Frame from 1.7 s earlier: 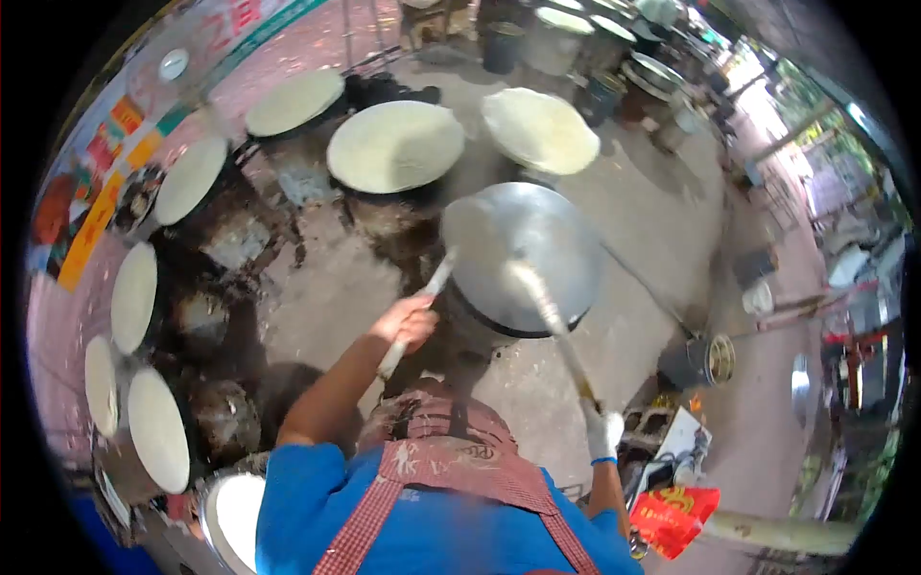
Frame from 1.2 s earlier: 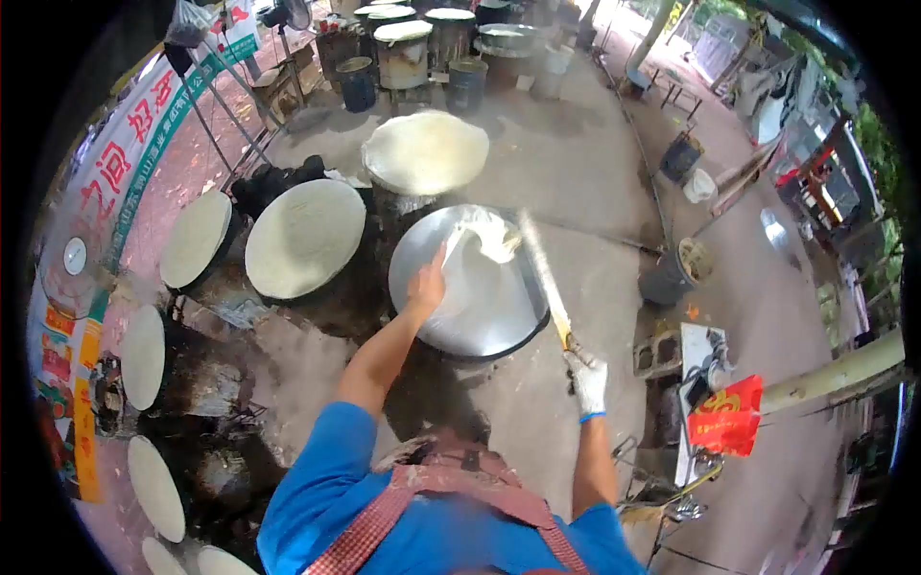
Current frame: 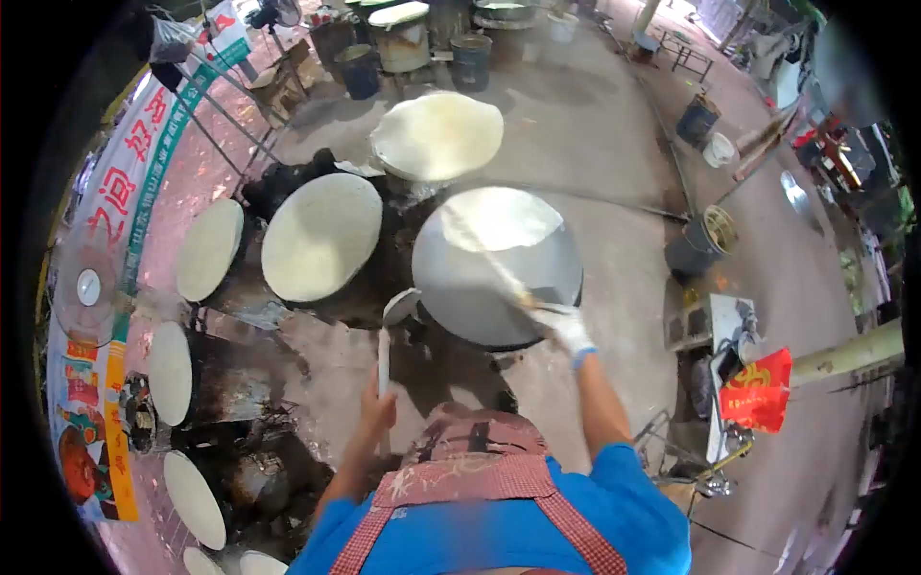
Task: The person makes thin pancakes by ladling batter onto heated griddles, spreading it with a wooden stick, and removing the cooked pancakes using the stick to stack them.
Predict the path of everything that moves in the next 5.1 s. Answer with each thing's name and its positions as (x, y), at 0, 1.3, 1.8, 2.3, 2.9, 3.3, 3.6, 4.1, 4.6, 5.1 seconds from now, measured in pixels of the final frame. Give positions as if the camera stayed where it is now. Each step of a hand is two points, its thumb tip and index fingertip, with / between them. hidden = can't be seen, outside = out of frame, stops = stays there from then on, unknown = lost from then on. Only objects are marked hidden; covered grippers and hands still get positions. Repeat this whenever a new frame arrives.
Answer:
metal ladle with white handle: (384, 342) (390, 415) (390, 427) (390, 437) (372, 464) (350, 475) (347, 485) (370, 481) (392, 463) (429, 443)
flat wooden spreading stick: (494, 264) (496, 227) (480, 254) (483, 274) (558, 322) (456, 352) (519, 354) (468, 362) (550, 320) (569, 247)
left hand: (394, 400)/(379, 368) (410, 448)/(409, 463) (411, 459)/(410, 476) (413, 470)/(413, 484) (392, 496)/(388, 493) (362, 504)/(360, 514) (357, 528)/(359, 504) (373, 523)/(382, 500) (395, 508)/(399, 484) (438, 488)/(433, 466)
right hand: (536, 317)/(537, 309) (553, 244)/(561, 251) (547, 258)/(548, 260) (552, 261)/(552, 262) (631, 325)/(626, 324) (488, 403)/(493, 392) (531, 412)/(535, 408) (497, 397)/(501, 387) (572, 383)/(575, 380) (585, 278)/(589, 278)

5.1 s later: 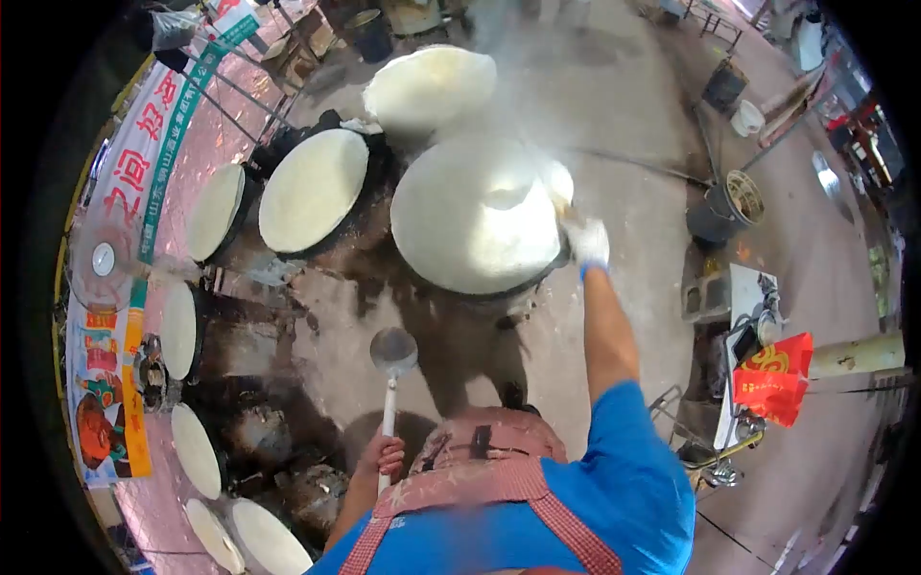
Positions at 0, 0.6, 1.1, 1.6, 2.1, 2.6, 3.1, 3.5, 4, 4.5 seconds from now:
metal ladle with white handle: (390, 392) (346, 400) (342, 348) (432, 267) (298, 337) (256, 363) (236, 359) (230, 331) (240, 296) (225, 290)
flat wooden spreading stick: (553, 190) (497, 280) (552, 243) (488, 277) (344, 270) (269, 277) (237, 262) (238, 64) (469, 13) (403, 45)
thin round pancake: (314, 190) (314, 190) (314, 190) (314, 190) (314, 190) (314, 190) (303, 191) (310, 108) (412, 79) (420, 86)
left hand: (393, 440)/(395, 418) (347, 428)/(340, 438) (342, 368)/(335, 383) (446, 283)/(445, 282) (298, 354)/(308, 346) (259, 378)/(264, 370) (235, 378)/(241, 372) (228, 346)/(234, 343) (236, 314)/(243, 303) (221, 306)/(231, 298)
right hand: (570, 224)/(578, 226) (510, 318)/(509, 321) (571, 288)/(579, 288) (510, 339)/(520, 329) (391, 341)/(400, 318) (314, 293)/(321, 282) (267, 243)/(275, 236) (270, 75)/(279, 75) (450, 63)/(449, 71) (394, 94)/(410, 95)

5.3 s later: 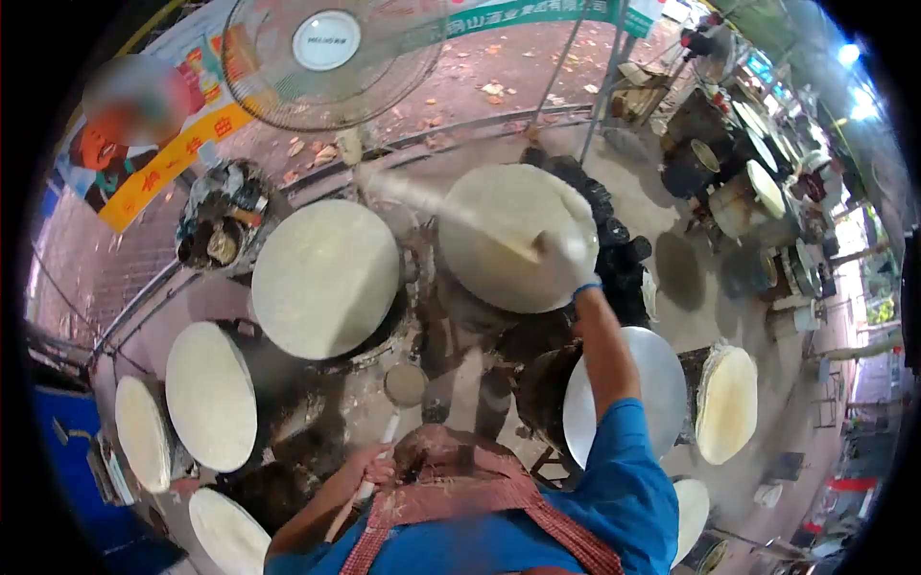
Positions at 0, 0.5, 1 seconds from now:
metal ladle with white handle: (393, 424) (470, 432) (550, 460)
flat wooden spreading stick: (458, 217) (831, 324) (755, 463)
thin round pancake: (517, 237) (740, 271) (722, 403)
left hand: (388, 446)/(394, 447) (451, 451)/(469, 449) (530, 476)/(548, 477)
right hand: (545, 247)/(547, 238) (789, 342)/(785, 341) (728, 461)/(721, 462)

